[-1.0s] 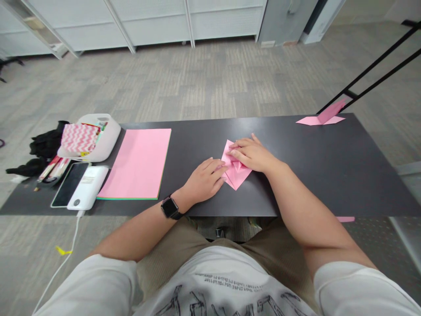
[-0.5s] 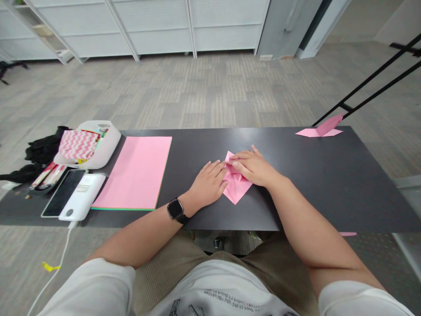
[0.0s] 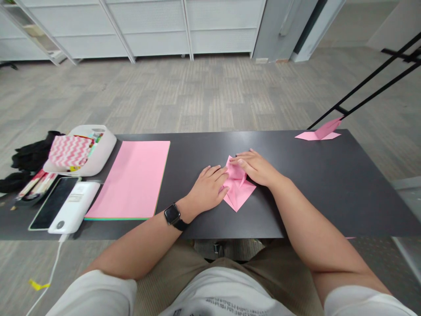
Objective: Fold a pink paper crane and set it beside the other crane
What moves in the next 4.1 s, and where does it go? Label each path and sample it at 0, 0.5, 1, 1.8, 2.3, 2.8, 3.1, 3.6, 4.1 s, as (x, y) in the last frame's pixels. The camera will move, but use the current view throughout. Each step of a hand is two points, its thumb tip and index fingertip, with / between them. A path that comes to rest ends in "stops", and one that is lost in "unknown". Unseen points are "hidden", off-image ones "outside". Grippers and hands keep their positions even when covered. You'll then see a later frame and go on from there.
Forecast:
left hand: (228, 187)/(230, 177) (228, 188)/(230, 177) (228, 189)/(232, 175) (229, 193)/(231, 171) (229, 194)/(229, 170) (230, 196)/(228, 171) (231, 197)/(229, 171) (232, 199)/(229, 171) (222, 181)/(228, 170)
right hand: (236, 161)/(228, 164) (239, 160)/(231, 165) (239, 169)/(234, 180) (235, 172)/(232, 184) (235, 172)/(232, 183) (234, 172)/(232, 183) (247, 163)/(236, 166) (248, 220)/(241, 216) (232, 212)/(228, 200)

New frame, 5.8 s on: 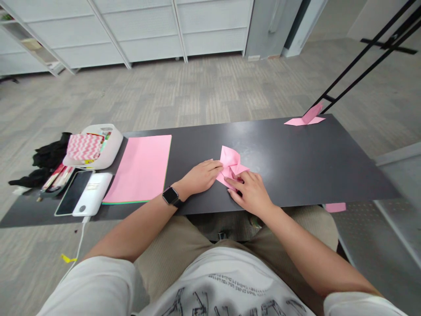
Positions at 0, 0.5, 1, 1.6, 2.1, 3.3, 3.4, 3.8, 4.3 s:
left hand: (216, 175)/(226, 171) (219, 182)/(226, 175) (218, 187)/(226, 178) (220, 191)/(229, 181) (221, 185)/(227, 174) (221, 169)/(228, 166) (222, 169)/(228, 167) (224, 174)/(230, 168) (226, 175)/(233, 166)

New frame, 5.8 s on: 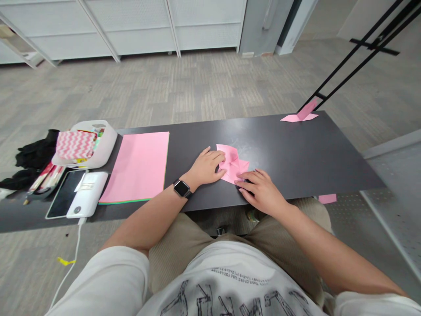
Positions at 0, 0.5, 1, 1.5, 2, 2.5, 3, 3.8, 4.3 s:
left hand: (225, 171)/(225, 165) (225, 171)/(225, 164) (224, 171)/(223, 164) (222, 163)/(220, 158) (222, 167)/(219, 155) (228, 177)/(222, 154) (229, 176)/(222, 153) (227, 191)/(230, 177) (219, 175)/(220, 171)
right hand: (242, 189)/(235, 186) (253, 195)/(247, 193) (241, 193)/(234, 187) (242, 192)/(234, 187) (242, 192)/(235, 187) (241, 194)/(233, 187) (241, 194)/(233, 186) (240, 193)/(233, 186) (245, 169)/(243, 161)

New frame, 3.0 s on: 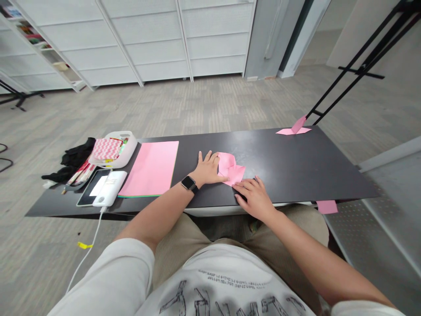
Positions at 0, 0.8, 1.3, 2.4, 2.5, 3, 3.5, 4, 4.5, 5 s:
left hand: (228, 180)/(223, 159) (225, 192)/(228, 180) (219, 177)/(220, 175) (222, 167)/(226, 165) (221, 168)/(226, 165) (220, 162)/(221, 164) (226, 169)/(224, 160) (224, 174)/(225, 161) (224, 172)/(224, 160) (222, 166)/(224, 156)
right hand: (237, 195)/(231, 188) (236, 194)/(231, 188) (240, 171)/(239, 165) (233, 166)/(231, 162) (233, 166)/(230, 162) (232, 164)/(229, 163) (229, 165)/(227, 160) (229, 166)/(225, 161) (228, 165)/(225, 160) (229, 167)/(224, 157)

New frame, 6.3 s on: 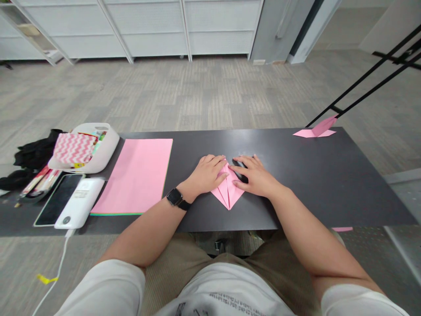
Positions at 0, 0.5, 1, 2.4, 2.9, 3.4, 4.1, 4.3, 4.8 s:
left hand: (227, 174)/(228, 162) (221, 170)/(227, 166) (222, 171)/(227, 167) (223, 170)/(226, 164) (222, 170)/(228, 164) (222, 171)/(228, 164) (222, 171)/(228, 165) (223, 171)/(229, 165) (224, 175)/(227, 173)

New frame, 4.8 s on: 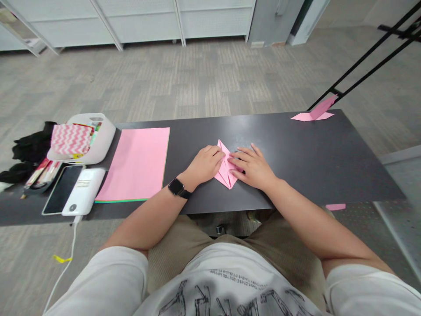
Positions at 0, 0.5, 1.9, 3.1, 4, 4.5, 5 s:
left hand: (221, 160)/(225, 158) (223, 164)/(226, 159) (222, 158)/(227, 152) (222, 157)/(223, 144) (221, 168)/(226, 162) (222, 169)/(228, 156) (220, 164)/(215, 152)
right hand: (231, 171)/(227, 162) (231, 179)/(229, 171) (231, 182)/(229, 174) (232, 183)/(229, 173) (232, 183)/(229, 174) (235, 154)/(231, 148) (233, 158)/(233, 156)

